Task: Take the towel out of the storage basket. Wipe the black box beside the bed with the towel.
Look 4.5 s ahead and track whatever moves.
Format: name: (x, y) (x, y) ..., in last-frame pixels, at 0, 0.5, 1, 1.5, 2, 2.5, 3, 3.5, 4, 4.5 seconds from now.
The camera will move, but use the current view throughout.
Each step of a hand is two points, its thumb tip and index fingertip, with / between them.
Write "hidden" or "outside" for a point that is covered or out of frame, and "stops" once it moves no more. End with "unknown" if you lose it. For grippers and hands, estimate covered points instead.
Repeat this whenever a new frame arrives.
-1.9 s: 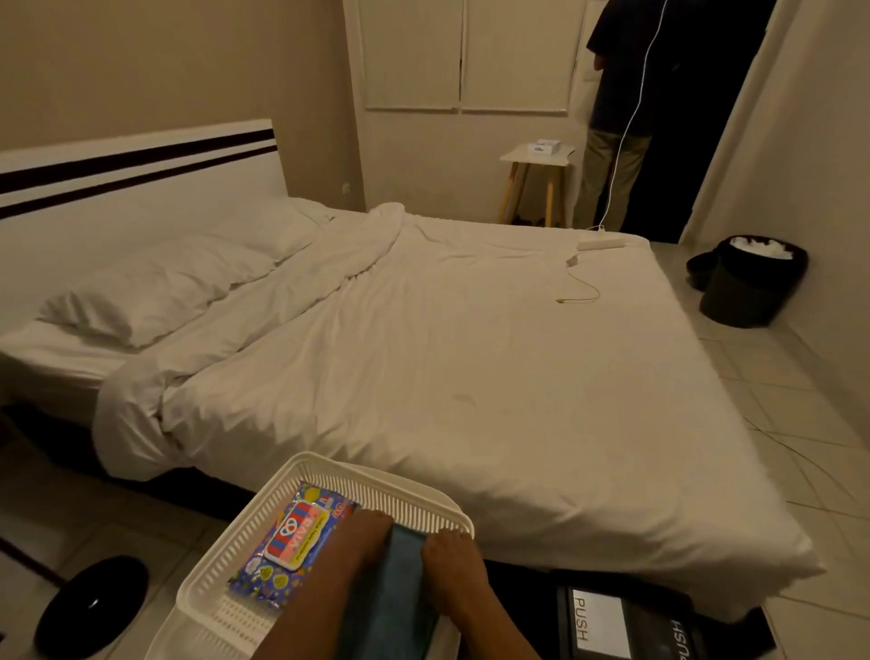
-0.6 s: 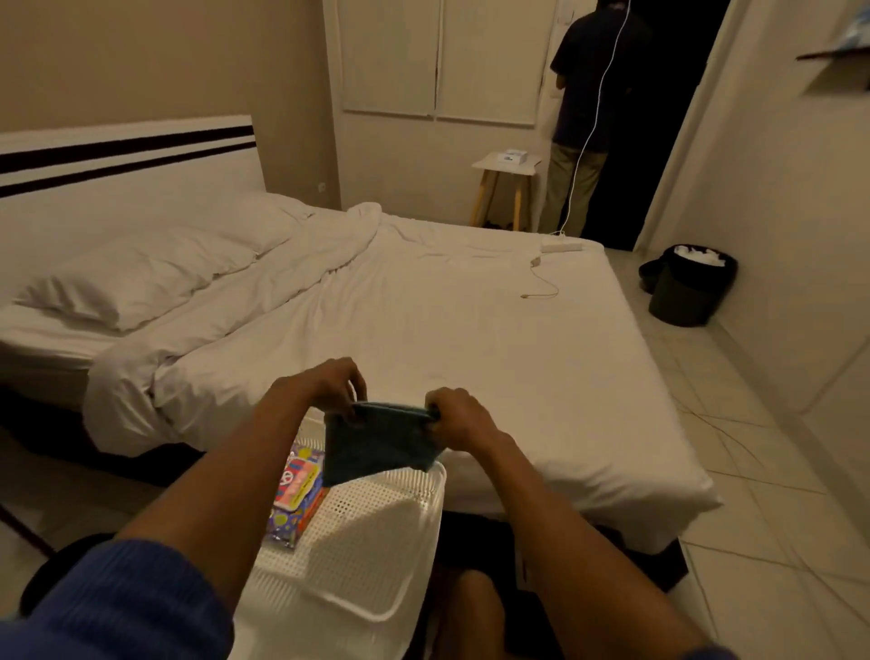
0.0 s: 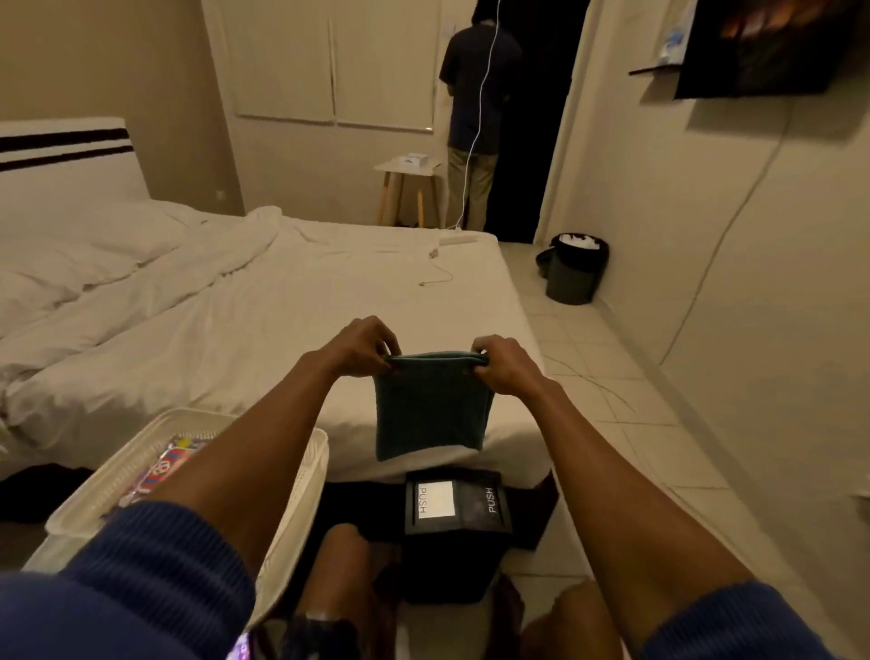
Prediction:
blue towel: (432, 403) (492, 500) (479, 512) (478, 508) (480, 504) (481, 514) (484, 520) stops
left hand: (393, 373)/(396, 364) (444, 480)/(446, 470) (441, 495)/(443, 491) (445, 467)/(443, 465) (434, 492)/(430, 471) (438, 500)/(435, 477) (438, 510)/(434, 488) (439, 502)/(433, 478) stops
right hand: (470, 372)/(471, 364) (518, 471)/(519, 465) (507, 492)/(505, 487) (499, 471)/(503, 466) (453, 498)/(463, 471) (457, 508)/(469, 478) (458, 515)/(470, 485) (470, 507)/(482, 487) (461, 516)/(475, 487) (465, 513)/(471, 487)

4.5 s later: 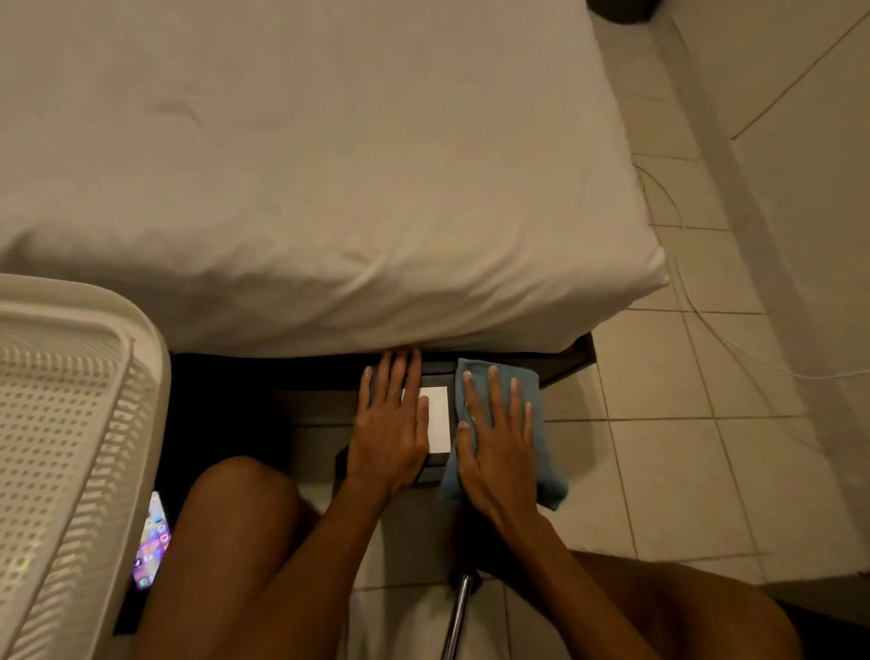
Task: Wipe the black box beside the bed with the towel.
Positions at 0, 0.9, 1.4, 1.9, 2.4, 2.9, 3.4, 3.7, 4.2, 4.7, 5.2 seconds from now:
blue towel: (502, 433) (501, 426) (503, 422) (506, 406) (503, 421) (505, 430) (509, 419) (509, 419) (512, 446) (515, 417) (508, 453)
right hand: (464, 422)/(475, 376) (452, 411)/(475, 364) (458, 391)/(495, 353) (482, 384)/(491, 349) (453, 397)/(488, 355) (457, 410)/(473, 372) (481, 392)/(498, 356) (477, 396)/(489, 358) (474, 424)/(493, 386) (490, 388)/(503, 355) (479, 454)/(498, 415)

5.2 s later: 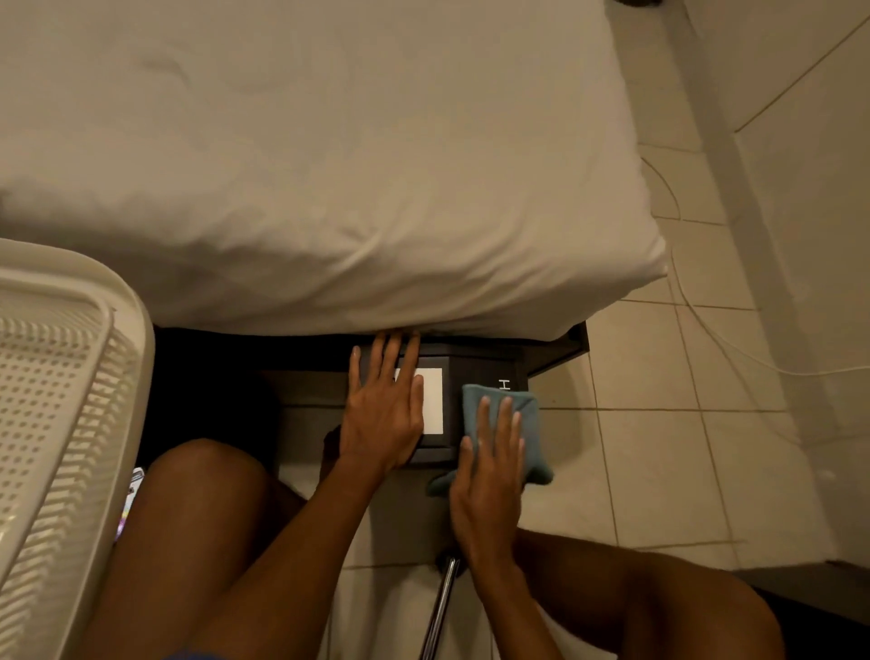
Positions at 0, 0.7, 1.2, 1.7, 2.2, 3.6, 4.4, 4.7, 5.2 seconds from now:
blue towel: (499, 438) (495, 429) (497, 417) (505, 422) (495, 420) (501, 419) (502, 411) (503, 411) (498, 418)
right hand: (470, 439)/(490, 401) (454, 422)/(470, 384) (481, 378)/(500, 349) (491, 408)/(514, 376) (466, 407)/(478, 371) (465, 422)/(471, 380) (487, 372)/(506, 344) (490, 367)/(509, 341) (452, 414)/(462, 370)

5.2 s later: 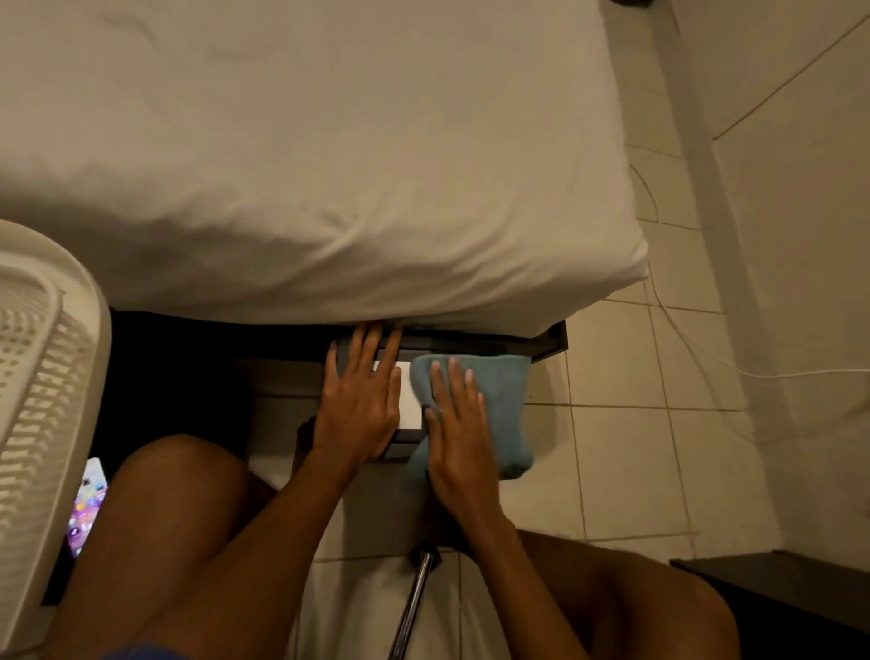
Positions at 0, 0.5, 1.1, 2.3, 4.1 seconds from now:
right hand: (431, 410)/(442, 365) (468, 358)/(485, 336) (459, 379)/(470, 343) (434, 399)/(449, 362) (463, 376)/(484, 350)

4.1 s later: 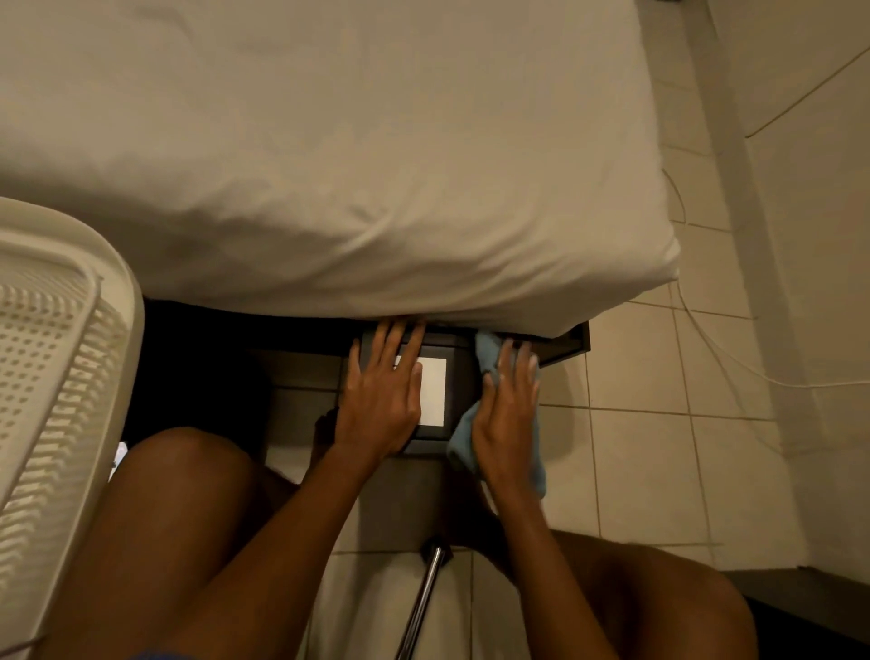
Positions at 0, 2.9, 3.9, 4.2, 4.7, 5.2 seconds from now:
blue towel: (500, 415) (490, 414) (491, 450) (496, 456) (500, 421) (505, 412)
right hand: (485, 374)/(506, 349) (454, 392)/(467, 353) (478, 454)/(494, 412) (493, 446)/(511, 407) (500, 403)/(515, 369) (494, 366)/(513, 339)

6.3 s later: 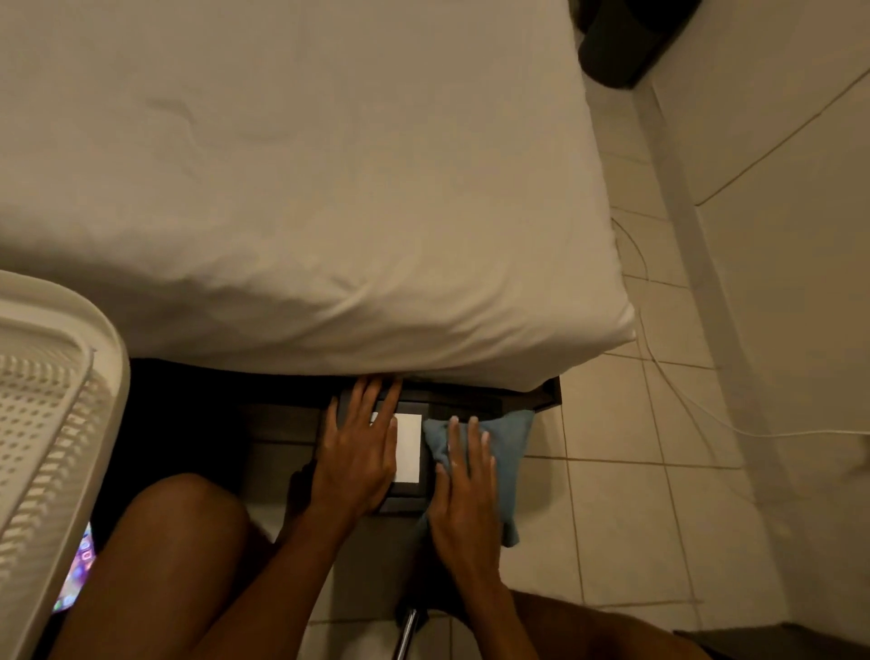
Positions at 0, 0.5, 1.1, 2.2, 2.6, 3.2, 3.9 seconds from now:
blue towel: (478, 474) (468, 464) (470, 466) (466, 452) (465, 469) (461, 473) (562, 457)
left hand: (388, 422)/(391, 380) (388, 421)/(392, 379) (389, 421)/(392, 380) (383, 422)/(385, 377) (384, 421)/(384, 376) (385, 420)/(386, 377) (614, 394)/(597, 381)
right hand: (443, 459)/(462, 423) (471, 440)/(492, 413) (447, 423)/(469, 396) (427, 414)/(435, 384) (428, 445)/(443, 407) (489, 438)/(495, 420) (649, 386)/(657, 364)

